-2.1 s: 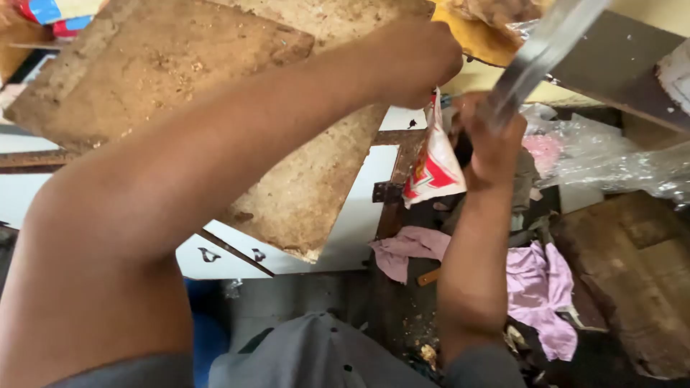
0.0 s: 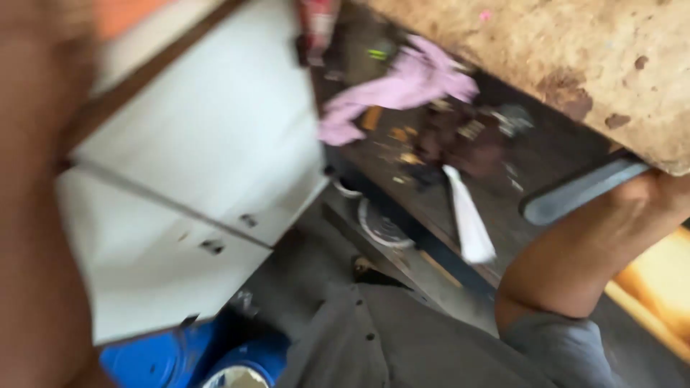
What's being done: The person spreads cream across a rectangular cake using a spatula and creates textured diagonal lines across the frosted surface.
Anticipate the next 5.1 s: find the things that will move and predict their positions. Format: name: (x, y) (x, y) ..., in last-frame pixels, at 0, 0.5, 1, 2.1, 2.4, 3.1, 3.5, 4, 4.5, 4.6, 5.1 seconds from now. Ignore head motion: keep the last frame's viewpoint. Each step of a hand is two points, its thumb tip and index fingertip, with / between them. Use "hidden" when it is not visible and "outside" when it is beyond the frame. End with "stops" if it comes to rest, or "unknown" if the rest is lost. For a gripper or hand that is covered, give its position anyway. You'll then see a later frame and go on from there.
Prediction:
long metal spatula with black handle: (588, 189) (515, 93) (461, 176) outside outside outside outside outside outside outside outside
square silver cake board: (571, 65) (550, 66) (480, 110) (605, 211) stops
white paper bundle with green band: (469, 219) (446, 188) (443, 199) (633, 295) (658, 255) (618, 202) stops
rectangular sponge cake: (660, 286) (660, 286) (660, 286) (660, 286) (660, 286) outside (615, 220) stops
left hand: (107, 32)/(96, 15) (441, 186)/(429, 172) (433, 188)/(426, 185) (548, 276)/(566, 250) (576, 248)/(588, 211) (610, 251)/(598, 238) outside outside outside outside outside
right hand: (677, 95)/(663, 53) (539, 143)/(549, 129) (494, 188)/(495, 177) outside outside outside outside outside outside outside outside

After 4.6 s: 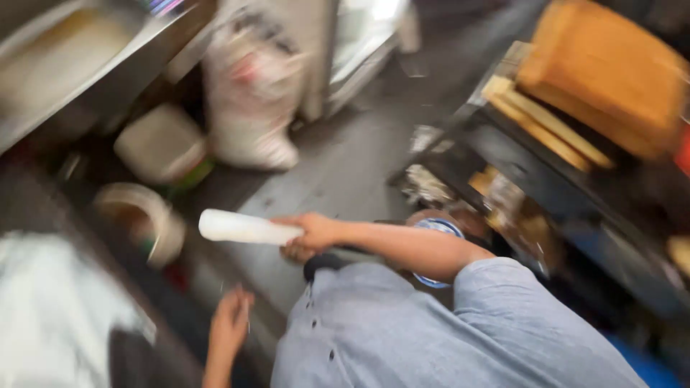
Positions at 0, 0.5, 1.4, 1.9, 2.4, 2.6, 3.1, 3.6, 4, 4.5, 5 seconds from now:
long metal spatula with black handle: (262, 230) (169, 104) (162, 279) outside outside outside outside (205, 379) (131, 260) (151, 317) outside
left hand: (254, 302)/(256, 296) (268, 296)/(253, 294) (274, 370)/(255, 380) outside outside outside outside outside outside outside outside
right hand: (292, 241)/(271, 219) (202, 138)/(185, 123) (198, 254)/(160, 256) outside outside outside outside (232, 341)/(206, 355) (179, 247)/(144, 241) (205, 285)/(176, 289) outside

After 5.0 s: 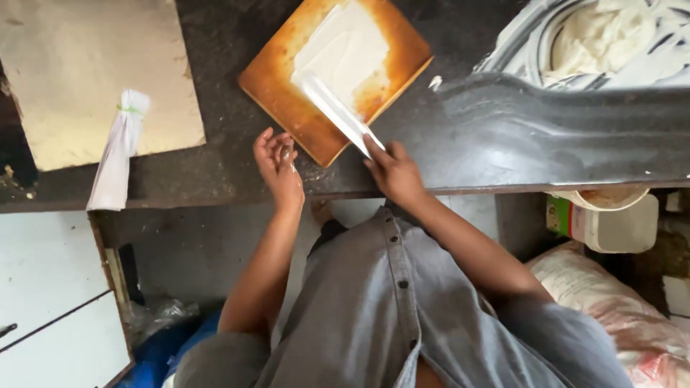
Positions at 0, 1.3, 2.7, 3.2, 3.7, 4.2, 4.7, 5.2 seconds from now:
long metal spatula with black handle: (345, 121) (390, 129) (8, 123) (97, 164) (317, 81) (591, 122) (551, 99) (391, 90)
small black rag: hidden hidden (36, 148) (47, 149) outside stops
left hand: (287, 145)/(270, 133) (388, 194)/(368, 146) (65, 140)/(68, 134) (55, 148)/(55, 142) (178, 182)/(158, 163) (328, 154)/(305, 120) (320, 157)/(289, 128) (304, 178)/(276, 152)
right hand: (374, 165)/(373, 139) (412, 195)/(402, 170) (60, 153)/(35, 130) (128, 179)/(115, 164) (347, 132)/(344, 95) (581, 167)/(600, 135) (543, 120)/(563, 92) (425, 129)/(416, 99)

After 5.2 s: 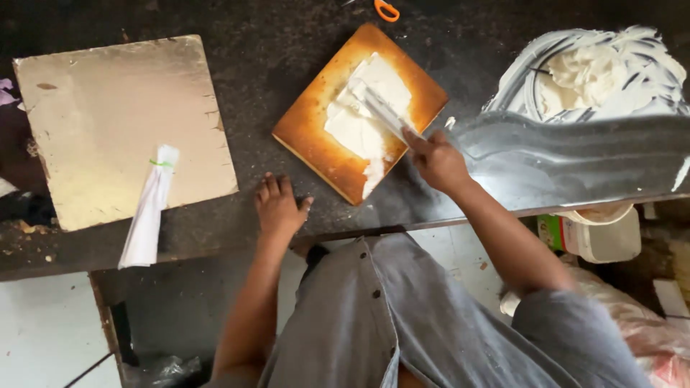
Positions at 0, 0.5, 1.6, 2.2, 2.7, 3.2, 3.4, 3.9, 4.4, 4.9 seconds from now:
long metal spatula with black handle: (390, 116) (390, 97) (339, 144) (387, 74) (414, 63) (367, 141) (385, 118) (355, 158) (398, 86) (444, 94)
left hand: (308, 199)/(281, 175) (302, 194)/(280, 175) (303, 193)/(281, 172) (306, 187)/(282, 168) (312, 191)/(284, 172) (305, 191)/(276, 168) (302, 190)/(277, 166) (308, 196)/(287, 167) (301, 189)/(278, 165) (320, 193)/(275, 161)
right hand: (422, 150)/(413, 124) (404, 141)/(396, 122) (365, 185)/(352, 157) (406, 116)/(399, 97) (442, 96)/(435, 79) (406, 155)/(391, 143) (415, 130)/(407, 117) (378, 193)/(373, 169) (412, 122)/(409, 100) (466, 149)/(466, 124)

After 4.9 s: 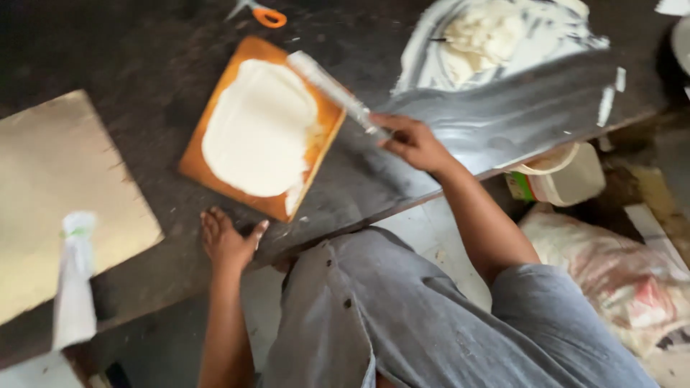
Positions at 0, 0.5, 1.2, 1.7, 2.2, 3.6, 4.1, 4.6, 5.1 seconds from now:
long metal spatula with black handle: (343, 97) (483, 101) (335, 148) (286, 152) (298, 137) (355, 143) (308, 188) (340, 159) (388, 124)
rectangular sponge cake: (264, 127) (264, 127) (264, 127) (264, 127) (264, 127) (264, 127) (264, 127) (264, 127) (267, 148)
left hand: (267, 224)/(214, 208) (291, 214)/(241, 210) (221, 225)/(202, 216) (210, 221)/(212, 203) (174, 196)/(172, 185) (244, 220)/(258, 217) (256, 222)/(266, 215) (213, 204)/(218, 199) (176, 143)/(167, 131)
right hand: (383, 143)/(374, 119) (492, 129)/(492, 114) (376, 174)/(363, 152) (326, 169)/(309, 154) (327, 170)/(312, 152) (380, 173)/(379, 155) (338, 216)/(336, 207) (359, 189)/(357, 168) (368, 154)/(372, 145)

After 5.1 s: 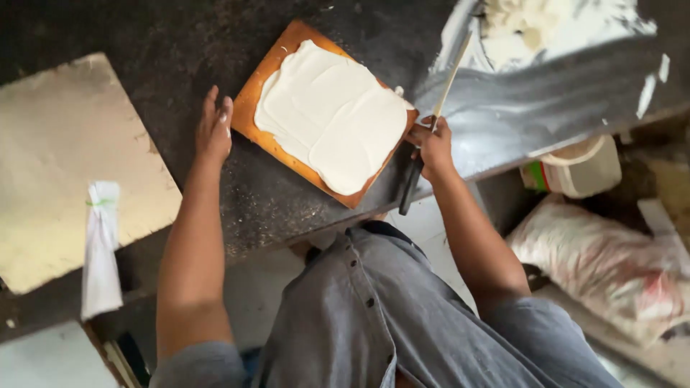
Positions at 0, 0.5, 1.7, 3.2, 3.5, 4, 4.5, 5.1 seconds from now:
long metal spatula with black handle: (444, 95) (411, 54) (396, 143) (443, 110) (467, 106) (374, 53) (424, 133) (386, 170)
rectangular sponge cake: (323, 113) (302, 135) (302, 135) (302, 135) (367, 117) (312, 133) (323, 131) (323, 131)
left hand: (225, 103)/(212, 90) (250, 225)/(237, 213) (240, 205)/(241, 197) (278, 154)/(263, 137) (280, 91)/(266, 74) (298, 224)/(289, 212) (308, 203)/(310, 199) (303, 201)/(313, 195)
right hand: (419, 125)/(424, 116) (438, 99)/(438, 75) (422, 182)/(417, 163) (436, 157)/(450, 136) (440, 145)/(440, 137) (361, 58)/(368, 54) (446, 171)/(444, 152) (422, 189)/(413, 174)

